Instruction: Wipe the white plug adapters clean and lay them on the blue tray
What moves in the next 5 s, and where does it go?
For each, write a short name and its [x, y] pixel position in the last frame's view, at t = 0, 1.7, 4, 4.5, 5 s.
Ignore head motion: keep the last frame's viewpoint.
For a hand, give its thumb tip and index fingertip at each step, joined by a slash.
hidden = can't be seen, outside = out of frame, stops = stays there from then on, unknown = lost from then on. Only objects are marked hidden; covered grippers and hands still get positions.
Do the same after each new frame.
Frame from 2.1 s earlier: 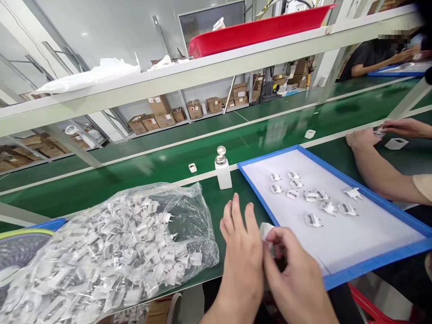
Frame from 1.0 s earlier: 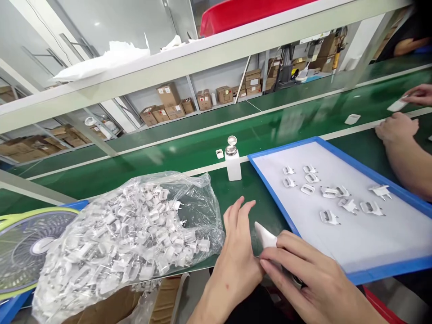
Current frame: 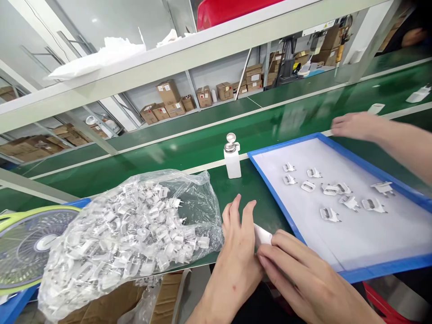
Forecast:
white wiping cloth: [263, 236] [278, 226] [261, 245] stops
left hand: [249, 247]/[257, 204] [195, 205]/[200, 204] [161, 212]/[154, 207] unknown
right hand: [270, 262]/[261, 269] [279, 235]/[276, 232] [264, 252]/[259, 252] stops

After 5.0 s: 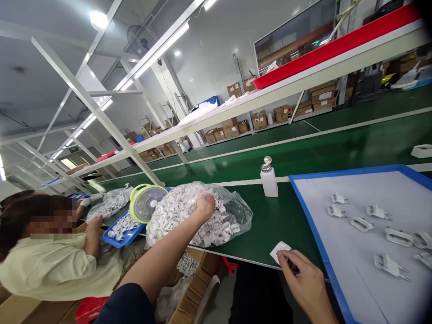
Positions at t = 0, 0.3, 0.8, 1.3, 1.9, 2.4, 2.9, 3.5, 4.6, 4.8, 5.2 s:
white wiping cloth: [280, 252] [280, 252] [279, 250] [279, 242] [286, 245] [284, 202] [266, 160] [265, 163] [323, 213] [327, 235] [289, 229]
white plug adapter: hidden hidden [249, 218] [251, 218] hidden hidden [288, 239] [287, 236] [290, 233] [287, 233] [284, 236]
right hand: [280, 255]/[278, 258] [279, 255]/[278, 259] [278, 251]/[276, 257] [278, 236]/[273, 243] [295, 242]/[292, 240] [280, 193]/[283, 195] [270, 164]/[262, 159] [273, 167]/[271, 172] [320, 204]/[321, 215] [322, 226]/[323, 230] [295, 244]/[288, 226]

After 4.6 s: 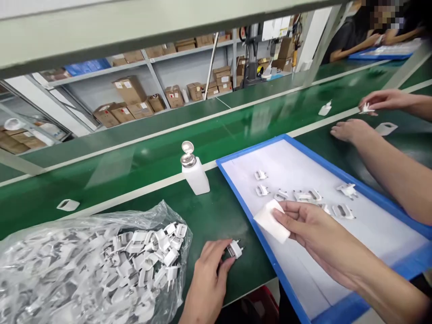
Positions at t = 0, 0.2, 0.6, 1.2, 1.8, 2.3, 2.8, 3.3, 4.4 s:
white wiping cloth: [272, 221] [280, 249] [236, 250] [232, 253] [233, 256] [235, 261] [266, 275] [263, 277] [271, 265]
white plug adapter: [235, 249] [232, 252] [229, 258] [227, 259] [226, 260] [228, 264] [244, 268] hidden [249, 257]
left hand: [227, 256]/[234, 243] [224, 258]/[232, 244] [221, 263]/[232, 247] [217, 261]/[234, 248] [219, 261]/[235, 250] [217, 265]/[236, 252] [245, 266]/[251, 262] unknown
right hand: [269, 212]/[267, 220] [277, 242]/[270, 236] [247, 270]/[234, 248] [244, 269]/[228, 248] [246, 278]/[230, 249] [246, 273]/[226, 260] [263, 266]/[245, 276] [268, 283]/[252, 264] [265, 274]/[248, 271]

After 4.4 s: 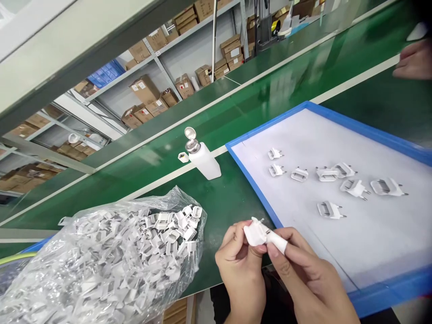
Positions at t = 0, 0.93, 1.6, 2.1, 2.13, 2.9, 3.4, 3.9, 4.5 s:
white wiping cloth: [275, 241] [307, 237] hidden hidden hidden [258, 245] [247, 252] [240, 238] [248, 250]
white plug adapter: [255, 233] [285, 235] [312, 153] stops
white plug adapter: hidden hidden hidden hidden hidden [241, 244] [237, 245] [234, 243] [239, 263]
left hand: [264, 235]/[258, 226] [304, 247]/[305, 249] [274, 186]/[278, 167] [183, 223]/[198, 212] [183, 222]/[198, 210] [240, 252]/[233, 227] [227, 247]/[244, 236] [227, 247]/[244, 235] [226, 265]/[244, 255]
right hand: [267, 249]/[252, 246] [306, 243]/[291, 246] unknown

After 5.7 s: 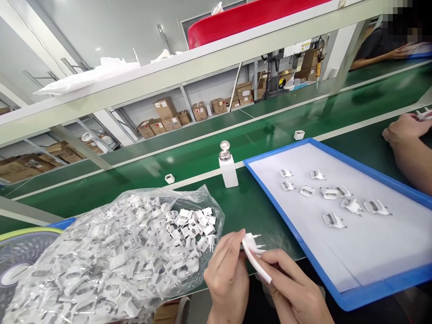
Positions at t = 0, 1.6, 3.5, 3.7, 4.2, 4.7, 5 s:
white wiping cloth: [257, 262] hidden [275, 221] [281, 176] [284, 176] [223, 156] [221, 156]
white plug adapter: [251, 244] [254, 245] [313, 174] stops
left hand: [240, 247]/[252, 235] [257, 251]/[260, 243] [196, 234]/[206, 225] [197, 232]/[207, 231] [193, 232]/[208, 224] [250, 241]/[255, 234] [243, 253]/[264, 237]

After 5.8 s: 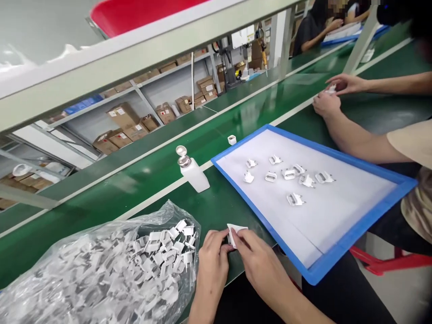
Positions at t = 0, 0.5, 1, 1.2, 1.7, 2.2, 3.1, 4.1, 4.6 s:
white wiping cloth: [236, 234] [239, 233] [229, 240] [226, 238] [241, 267] [206, 278] [239, 261] hidden hidden
white plug adapter: [229, 239] [228, 238] [225, 242] [223, 246] [220, 264] [212, 252] [218, 251] [281, 163] [282, 167]
left hand: [223, 244]/[234, 233] [222, 242]/[234, 235] [218, 241]/[231, 234] [213, 249]/[228, 236] [214, 265]/[220, 256] [219, 256]/[223, 252] [220, 257]/[213, 246] [281, 166]/[280, 155] [190, 242]/[192, 231]
right hand: [245, 246]/[228, 233] [247, 250]/[230, 233] [238, 249]/[225, 247] [234, 251]/[220, 240] [234, 251]/[235, 255] [223, 291]/[197, 274] [243, 265]/[229, 266] unknown

